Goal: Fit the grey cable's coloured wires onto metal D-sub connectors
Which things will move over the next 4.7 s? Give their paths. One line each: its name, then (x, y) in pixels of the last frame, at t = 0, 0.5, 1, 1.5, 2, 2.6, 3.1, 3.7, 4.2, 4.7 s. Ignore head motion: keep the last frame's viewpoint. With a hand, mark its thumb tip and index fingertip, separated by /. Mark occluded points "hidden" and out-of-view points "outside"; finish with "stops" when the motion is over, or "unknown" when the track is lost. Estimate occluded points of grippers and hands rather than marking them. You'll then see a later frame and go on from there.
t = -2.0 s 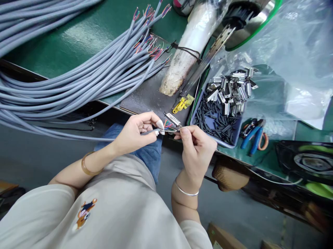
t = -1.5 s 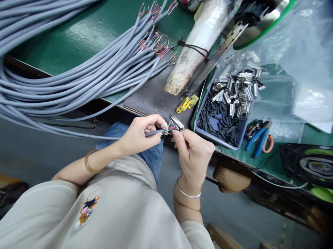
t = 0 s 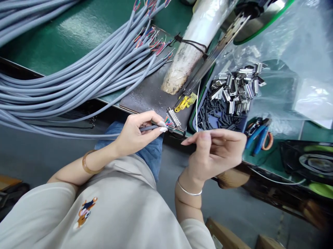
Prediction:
thin silver solder wire: (197, 111) (194, 105) hidden hidden hidden (196, 101) hidden hidden hidden (203, 104)
left hand: (167, 131)/(163, 130) (168, 118)/(157, 116) (169, 112)/(159, 111) (171, 111)/(159, 109) (170, 114)/(158, 111) (170, 111)/(160, 108) (170, 110)/(159, 108) (169, 116)/(158, 112) (167, 122)/(166, 122) (169, 118)/(159, 119)
right hand: (196, 130)/(199, 134) (175, 125)/(177, 129) (178, 119)/(177, 120) (175, 115)/(174, 112) unknown

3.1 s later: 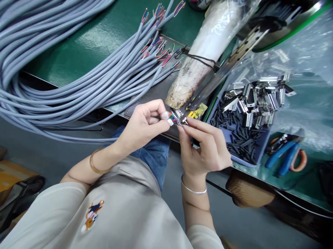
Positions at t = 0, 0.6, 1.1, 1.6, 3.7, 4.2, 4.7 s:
thin silver solder wire: hidden hidden hidden (211, 120) (205, 129) (220, 149) (216, 148)
left hand: (174, 125)/(162, 122) (173, 130)/(161, 125) (171, 136)/(169, 135) (173, 132)/(163, 133) (160, 154)/(163, 154) (155, 161)/(155, 164) (155, 107)/(152, 106)
right hand: (179, 128)/(181, 128) (177, 132)/(180, 134) (185, 136)/(186, 137) (198, 150)/(208, 146) (208, 157)/(216, 158) (239, 221)/(211, 174) (219, 193)/(213, 173)

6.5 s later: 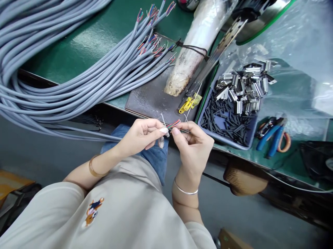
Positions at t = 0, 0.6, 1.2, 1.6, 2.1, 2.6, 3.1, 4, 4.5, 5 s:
left hand: (178, 135)/(164, 137) (177, 137)/(164, 136) (177, 131)/(163, 136) (176, 132)/(164, 136) (178, 132)/(164, 136) (178, 137)/(167, 138) (174, 137)/(173, 137) (177, 147)/(168, 143) (171, 135)/(171, 139) (175, 133)/(162, 136)
right hand: (172, 129)/(171, 130) (173, 129)/(174, 130) (172, 130)/(173, 134) (172, 128)/(174, 130) (172, 128)/(174, 129) (174, 129)/(175, 131) (177, 132)/(177, 134) (177, 135)/(176, 137) (175, 134)/(174, 136) (178, 137)/(177, 135)

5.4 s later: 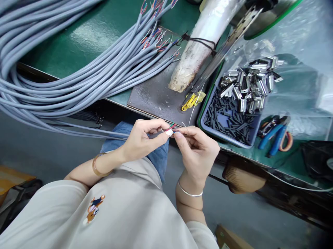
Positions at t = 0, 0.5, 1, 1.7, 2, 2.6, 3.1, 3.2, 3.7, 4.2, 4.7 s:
left hand: (174, 135)/(168, 139) (178, 134)/(166, 136) (178, 129)/(165, 132) (172, 137)/(168, 131) (171, 138)/(165, 132) (173, 139)/(168, 135) (174, 136)/(171, 130) (175, 137)/(172, 132) (174, 137)/(172, 137) (176, 138)/(172, 137) (182, 137)/(167, 137)
right hand: (174, 133)/(172, 132) (178, 135)/(175, 137) (180, 141)/(179, 129) (174, 132)/(173, 133) (176, 131)/(175, 132) (178, 132)/(177, 133) (177, 129)/(177, 133) (177, 130)/(177, 132) (177, 128)/(176, 130) (175, 129)/(175, 133) (184, 135)/(181, 125)

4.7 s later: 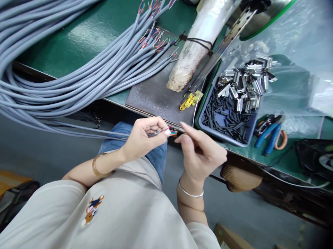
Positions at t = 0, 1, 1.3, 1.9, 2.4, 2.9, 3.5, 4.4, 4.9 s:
grey cable with coloured wires: (99, 131) (106, 130) (98, 138) (103, 135) (93, 136) (100, 131) (104, 128) (104, 122) (105, 121)
metal D-sub connector: hidden hidden hidden (219, 143) (207, 121) (185, 117) (179, 118) (184, 110) (183, 109)
thin silver solder wire: (195, 112) (228, 128) (228, 119) (228, 94) (213, 93) (198, 100) (196, 105) (201, 96) (201, 94)
left hand: (181, 136)/(165, 136) (184, 175)/(183, 188) (175, 169)/(164, 169) (179, 126)/(168, 128) (179, 128)/(169, 129) (179, 120)/(171, 123) (185, 133)/(173, 134) (181, 112)/(169, 115) (183, 110)/(170, 114)
right hand: (182, 134)/(179, 125) (235, 144)/(241, 133) unknown

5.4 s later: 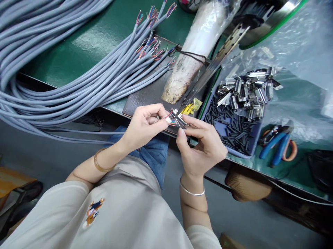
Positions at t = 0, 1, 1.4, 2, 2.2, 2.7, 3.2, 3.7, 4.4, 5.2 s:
grey cable with coloured wires: (96, 133) (100, 132) (100, 131) (100, 130) (100, 131) (100, 130) (101, 129) (100, 129) (99, 131) (102, 129)
left hand: (180, 122)/(164, 125) (174, 122)/(164, 125) (172, 121)/(165, 126) (169, 122)/(163, 126) (170, 123)/(165, 127) (171, 123)/(163, 127) (170, 122)/(165, 126) (170, 124)/(164, 128) (172, 128)/(162, 129) (171, 120)/(165, 124)

